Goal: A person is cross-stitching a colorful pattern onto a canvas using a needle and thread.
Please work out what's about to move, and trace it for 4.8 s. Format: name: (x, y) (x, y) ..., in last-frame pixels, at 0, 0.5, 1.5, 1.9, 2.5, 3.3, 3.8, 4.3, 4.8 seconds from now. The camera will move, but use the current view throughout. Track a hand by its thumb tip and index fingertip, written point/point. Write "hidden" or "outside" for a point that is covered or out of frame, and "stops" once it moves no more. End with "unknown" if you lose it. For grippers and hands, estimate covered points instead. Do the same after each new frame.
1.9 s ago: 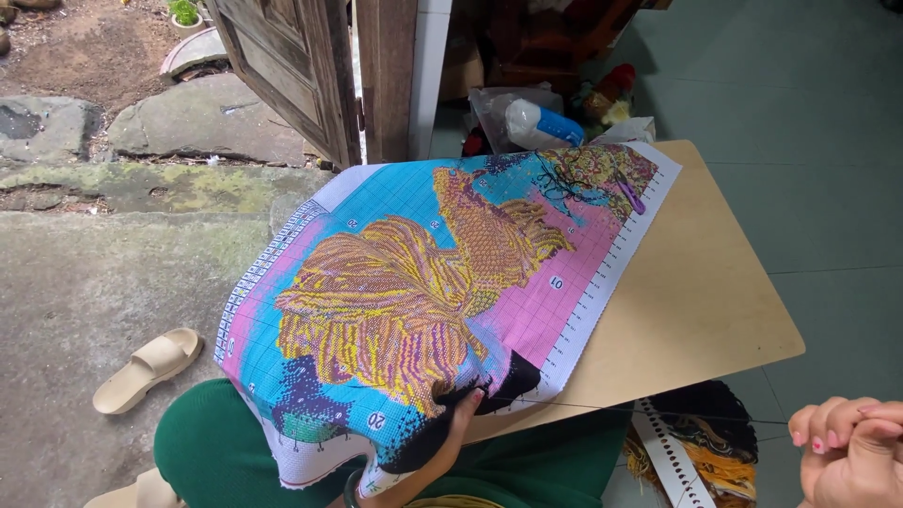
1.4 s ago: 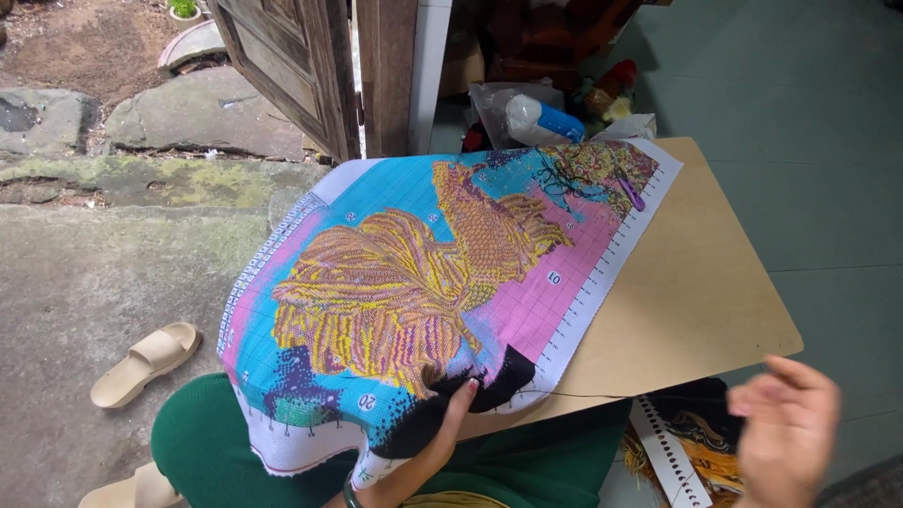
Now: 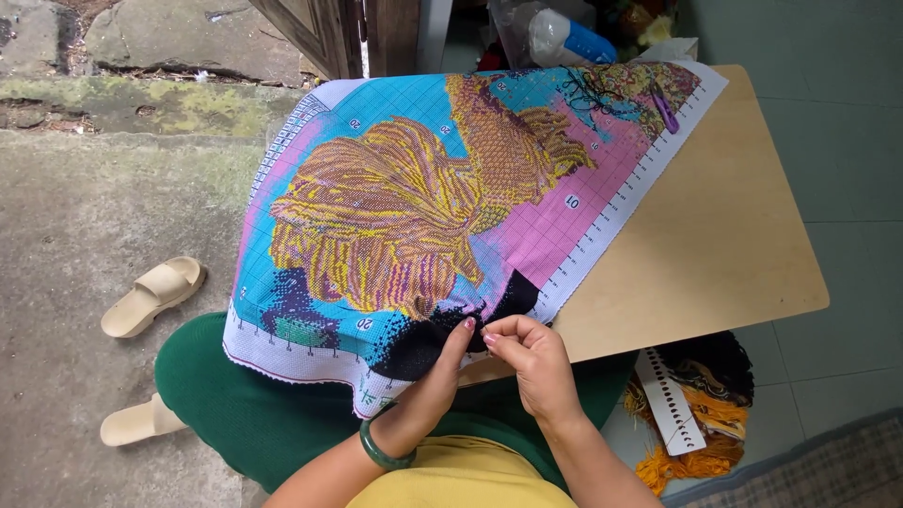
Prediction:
left hand: (473, 320)/(495, 326) (476, 333)/(482, 315) (479, 347)/(478, 312) (480, 341)/(477, 309) (477, 342)/(480, 315) (476, 337)/(484, 313) (474, 340)/(482, 318) (477, 337)/(488, 320) (481, 334)/(499, 318)

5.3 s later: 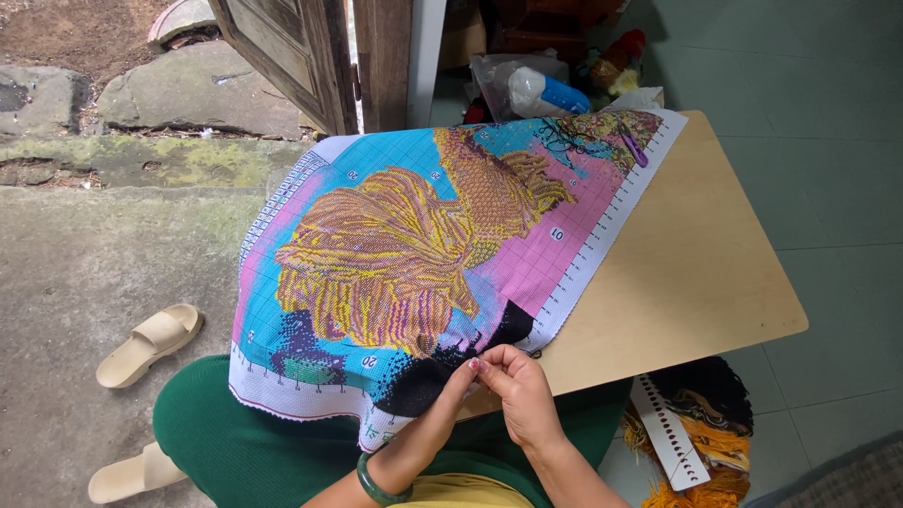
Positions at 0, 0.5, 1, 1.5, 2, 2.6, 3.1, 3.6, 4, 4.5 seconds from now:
needle with black thread: (476, 364) (469, 367) (470, 364) (472, 362) (471, 357) (493, 354) (482, 358) (670, 395) (818, 440) (803, 413)
left hand: (473, 364)/(496, 353) (461, 358)/(468, 348) (459, 349)/(466, 350) (476, 341)/(462, 337) (470, 341)/(462, 341) (437, 382)/(464, 367) (459, 392)/(468, 357) (478, 386)/(441, 334) (472, 380)/(453, 346) (445, 402)/(455, 356)
right hand: (475, 362)/(474, 362) (473, 372)/(472, 369) (474, 368)/(473, 369) (474, 364)/(471, 367) (474, 361)/(478, 360) (507, 351)/(499, 354) (487, 358)/(485, 355) (742, 409)/(737, 403) (881, 436)/(864, 467) (869, 427)/(841, 428)

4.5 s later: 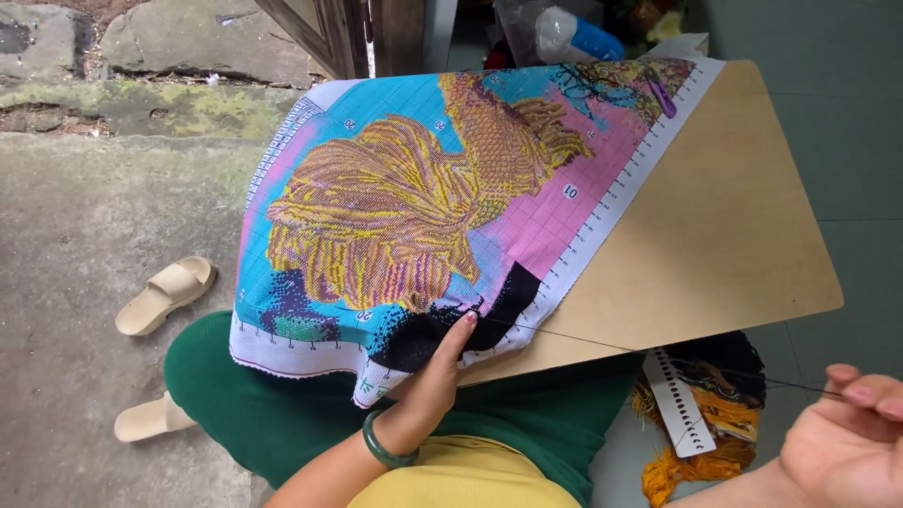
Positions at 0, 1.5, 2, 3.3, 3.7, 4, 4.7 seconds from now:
needle with black thread: (842, 392) (666, 367) (491, 324) (487, 327) (485, 327) stops
left hand: (459, 362)/(471, 317) (471, 330)/(473, 307) (477, 337)/(480, 312) (473, 316)/(480, 314) (474, 316)/(481, 305) (474, 314)/(481, 307) (473, 320)/(488, 305)
right hand: outside/(885, 410) (703, 348)/(713, 330) (499, 331)/(499, 305) (491, 332)/(490, 327) (490, 330)/(487, 327) (489, 328)/(488, 327) (482, 319)/(487, 297)

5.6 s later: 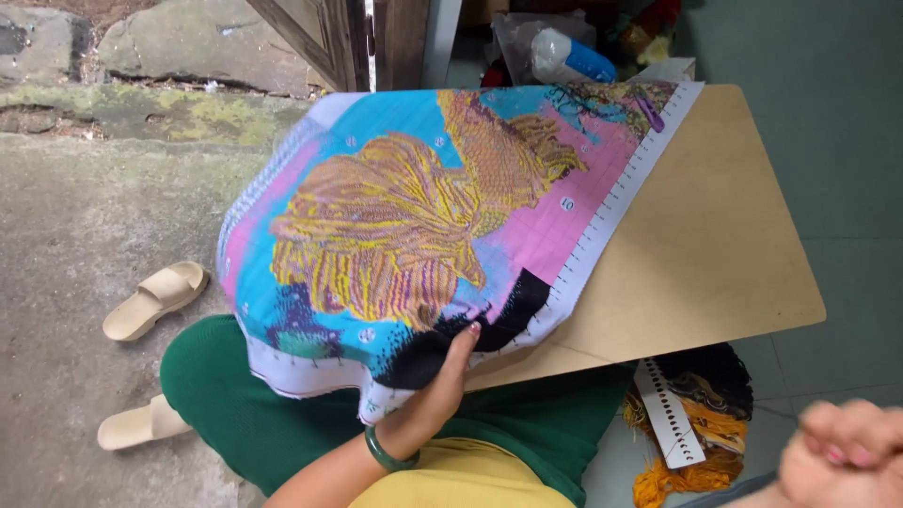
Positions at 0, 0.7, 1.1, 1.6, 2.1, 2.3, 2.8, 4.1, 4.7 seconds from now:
needle with black thread: (807, 435) (483, 329) stops
left hand: (469, 354)/(474, 325) (465, 325)/(475, 332) (467, 324)/(481, 327) (468, 325)/(481, 327) (467, 327)/(475, 315) (468, 326)/(474, 313) (469, 327)/(469, 309) (463, 310)/(465, 310) (465, 314)/(465, 314)
right hand: (901, 445)/(875, 454) (489, 333)/(483, 326) (485, 335)/(480, 330) (486, 332)/(481, 331) (485, 332)/(480, 330) (485, 332)/(480, 330) (484, 333)/(478, 331) (478, 331)/(475, 331) (476, 330)/(475, 334)

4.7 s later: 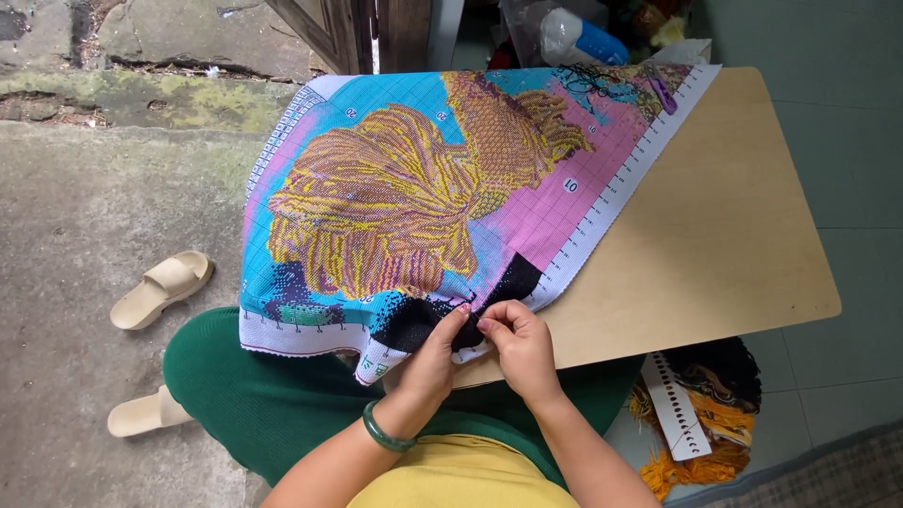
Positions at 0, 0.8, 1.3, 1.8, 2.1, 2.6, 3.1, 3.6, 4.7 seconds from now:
needle with black thread: (478, 320) (480, 308) (712, 357) (640, 341) (503, 298) (468, 315) (468, 314) (466, 317) (470, 301)
left hand: (467, 304)/(468, 303) (460, 317)/(458, 292) (430, 306)/(446, 294) (447, 347)/(464, 306) (458, 310)/(461, 297) (461, 303)/(476, 305) (458, 301)/(469, 300) (459, 299)/(465, 297) (450, 306)/(461, 300)
right hand: (478, 320)/(477, 324) (488, 311)/(482, 305) (771, 340)/(798, 353) (674, 322)/(680, 305) (511, 305)/(506, 298) (472, 320)/(469, 310) (473, 316)/(466, 307) (470, 318)/(465, 311) (473, 305)/(474, 298)

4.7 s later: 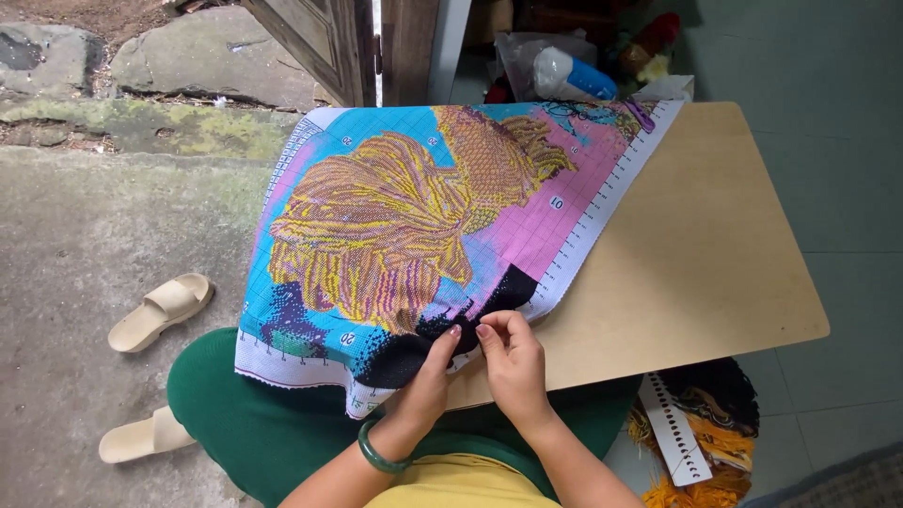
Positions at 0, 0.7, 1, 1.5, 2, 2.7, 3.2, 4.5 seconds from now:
needle with black thread: (477, 325) (474, 325) (477, 325) (471, 330) (468, 333) (470, 333) (471, 333) (518, 320)
left hand: (458, 329)/(467, 323) (461, 328)/(458, 304) (458, 330)/(465, 319) (462, 318)/(469, 319) (463, 312)/(468, 314) (461, 315)/(467, 321) (465, 316)/(469, 320) (456, 331)/(469, 312)
right hand: (480, 328)/(481, 322) (477, 322)/(479, 334) (478, 326)/(482, 335) (471, 333)/(476, 326) (473, 334)/(471, 331) (475, 335)/(470, 334) (474, 337)/(471, 336) (534, 328)/(523, 323)

